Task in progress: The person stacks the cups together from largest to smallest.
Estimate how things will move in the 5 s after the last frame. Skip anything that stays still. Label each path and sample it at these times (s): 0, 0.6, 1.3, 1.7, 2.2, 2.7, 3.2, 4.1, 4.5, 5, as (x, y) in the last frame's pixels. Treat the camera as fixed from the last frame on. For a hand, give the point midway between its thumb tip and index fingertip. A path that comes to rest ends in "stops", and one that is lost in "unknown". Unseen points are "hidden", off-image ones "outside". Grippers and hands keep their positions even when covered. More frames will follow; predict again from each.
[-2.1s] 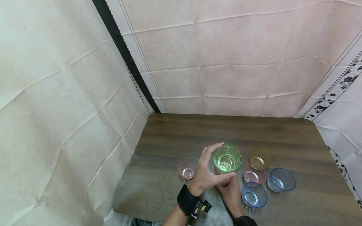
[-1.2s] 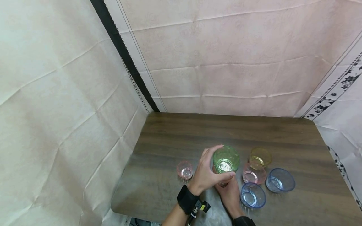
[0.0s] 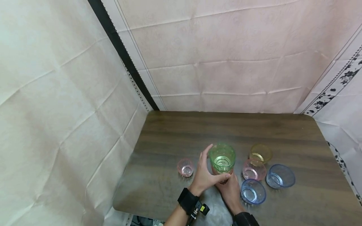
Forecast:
left hand: (220, 159) (220, 167) (221, 169) stops
right hand: (219, 174) (220, 173) (221, 173) (219, 173) (226, 182) (234, 182) (247, 185) (252, 191) stops

